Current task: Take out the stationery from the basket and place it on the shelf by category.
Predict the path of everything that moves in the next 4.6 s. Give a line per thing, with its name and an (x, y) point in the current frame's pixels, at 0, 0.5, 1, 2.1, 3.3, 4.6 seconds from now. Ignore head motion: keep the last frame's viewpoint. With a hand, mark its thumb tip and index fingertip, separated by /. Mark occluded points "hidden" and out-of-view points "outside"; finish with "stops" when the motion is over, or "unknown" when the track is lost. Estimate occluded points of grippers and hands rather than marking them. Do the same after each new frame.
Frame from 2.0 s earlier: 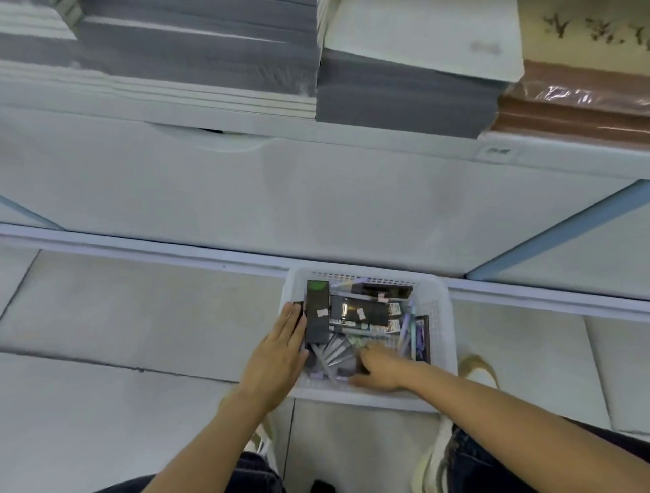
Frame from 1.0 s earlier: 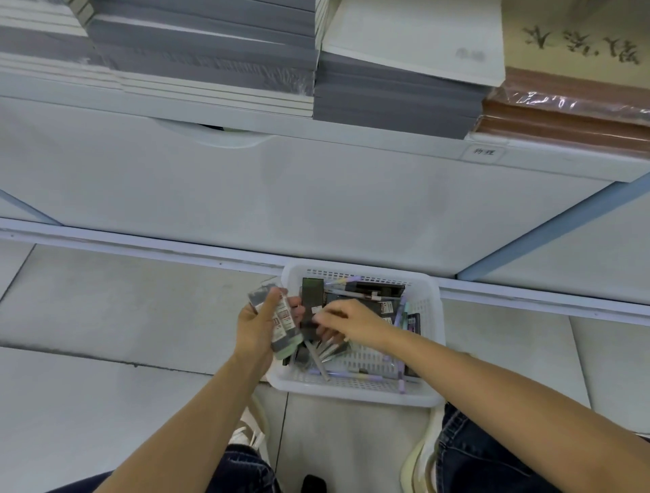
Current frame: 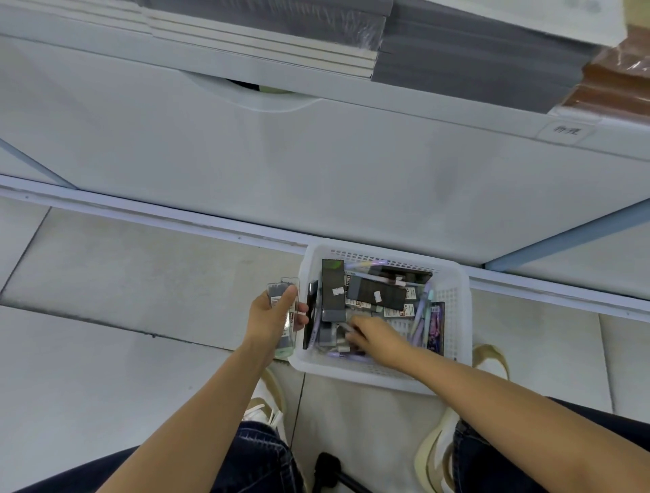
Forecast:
green-capped pencil lead case: (281, 321) (284, 320) (284, 321) (325, 139) hidden hidden
gray mechanical pencil: hidden hidden (371, 337) outside hidden hidden
left hand: (293, 287)/(297, 294) (297, 288)/(300, 296) (297, 289)/(300, 298) outside/(417, 44) unknown
right hand: (345, 334)/(350, 336) (373, 358)/(377, 348) (376, 349)/(379, 350) outside unknown

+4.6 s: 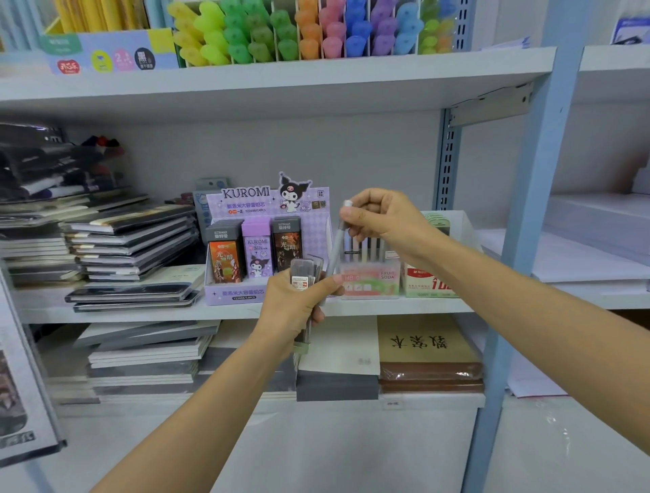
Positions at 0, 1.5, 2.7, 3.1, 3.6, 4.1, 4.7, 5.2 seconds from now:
green-capped pencil lead case: hidden hidden hidden hidden (372, 276) (400, 261) (455, 217) (468, 206)
green-capped pencil lead case: (303, 300) (300, 321) (302, 314) (322, 306) (361, 265) (388, 292) (402, 274) (407, 255)
gray mechanical pencil with white cap: (338, 247) (358, 223) (345, 241) hidden hidden hidden hidden hidden
left hand: (339, 274)/(331, 282) (314, 303)/(317, 298) (315, 297)/(313, 284) (340, 291)/(336, 279) (358, 284)/(352, 273) (380, 273)/(381, 262) (397, 251)/(391, 248) (404, 233)/(398, 228)
right hand: (342, 215)/(342, 212) (356, 192)/(363, 194) (336, 213)/(344, 213) (323, 247)/(325, 236) (393, 259)/(385, 246) (403, 256)/(396, 256) (462, 207)/(462, 197) (481, 191)/(474, 173)

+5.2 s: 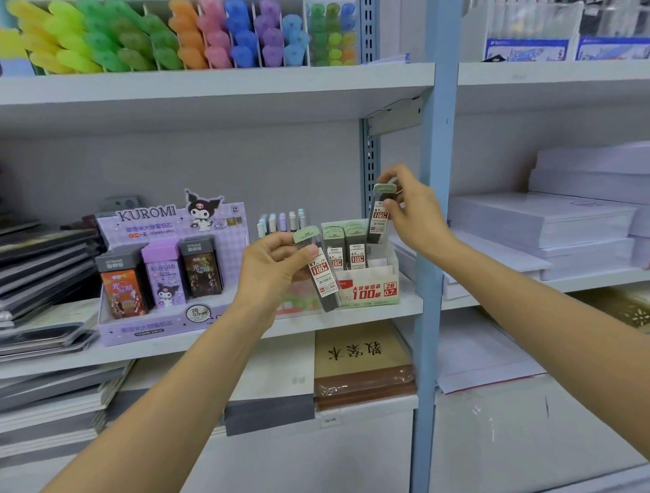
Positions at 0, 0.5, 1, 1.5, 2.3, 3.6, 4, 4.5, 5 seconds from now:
green-capped pencil lead case: (380, 213) (374, 242) (378, 244) hidden hidden hidden hidden hidden hidden
green-capped pencil lead case: (320, 269) (323, 266) (357, 245) (374, 229) hidden hidden hidden hidden hidden
left hand: (314, 246)/(310, 242) (317, 245)/(312, 239) (355, 236)/(334, 216) (353, 296)/(356, 260) (306, 349)/(315, 319) outside outside outside outside
right hand: (390, 199)/(382, 182) (373, 218)/(367, 218) (360, 199)/(352, 203) (376, 192)/(372, 197) (343, 264)/(334, 263) outside outside outside (281, 452)/(263, 478)

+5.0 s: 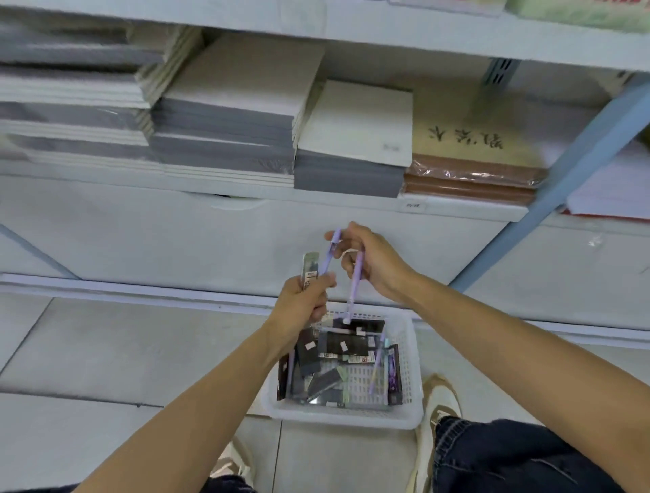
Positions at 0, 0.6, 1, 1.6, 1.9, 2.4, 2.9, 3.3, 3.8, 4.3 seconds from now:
lilac mechanical pencil: (354, 285) outside outside outside outside outside outside outside hidden hidden
purple gradient mechanical pencil: (327, 262) (358, 14) outside outside outside outside outside outside outside outside
green-capped pencil lead case: (309, 278) (319, 52) outside outside outside outside outside outside outside outside
left hand: (335, 276)/(327, 290) (395, 66)/(374, 91) outside outside outside outside outside outside outside outside
right hand: (349, 223)/(325, 241) outside outside outside outside outside outside outside outside outside

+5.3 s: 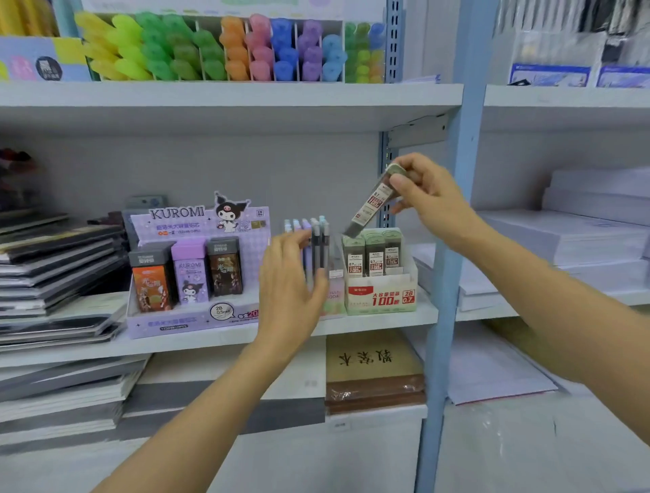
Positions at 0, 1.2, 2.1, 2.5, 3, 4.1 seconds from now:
green-capped pencil lead case: (375, 200) (391, 236) hidden hidden hidden hidden
left hand: (321, 270)/(312, 234) (358, 313)/(369, 265) outside outside outside outside
right hand: (393, 180)/(386, 178) (393, 229)/(389, 228) outside outside outside outside

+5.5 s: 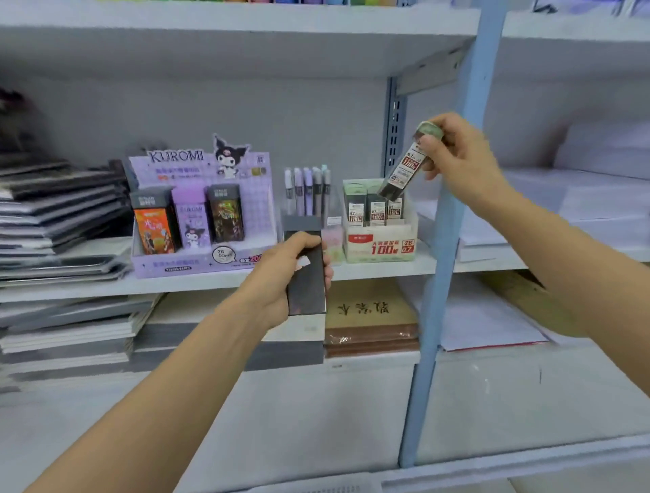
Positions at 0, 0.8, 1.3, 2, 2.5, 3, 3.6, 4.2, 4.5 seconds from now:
green-capped pencil lead case: (409, 163) (399, 185) hidden hidden hidden hidden hidden hidden hidden
dark lead box with orange artwork: (299, 264) (294, 223) (291, 222) (249, 231) (186, 199) (180, 210) (166, 205) stops
dark lead box with holographic artwork: (307, 266) (323, 248) (322, 250) (234, 265) (158, 272) (157, 272) (176, 266) (202, 232) (257, 177)
left hand: (319, 240)/(325, 249) (330, 229)/(341, 228) (332, 230)/(336, 229) (253, 224)/(266, 245) (168, 252)/(176, 251) (168, 250)/(174, 246) (190, 247)/(192, 241) (212, 237)/(208, 228) (221, 264)/(215, 232)
right hand: (427, 140)/(419, 138) (401, 179)/(396, 178) (377, 170)/(373, 163) (282, 200)/(277, 190) (233, 186)/(223, 165) (223, 196)/(207, 180) (193, 194)/(193, 189) (217, 199)/(220, 185) (272, 156)/(266, 138)

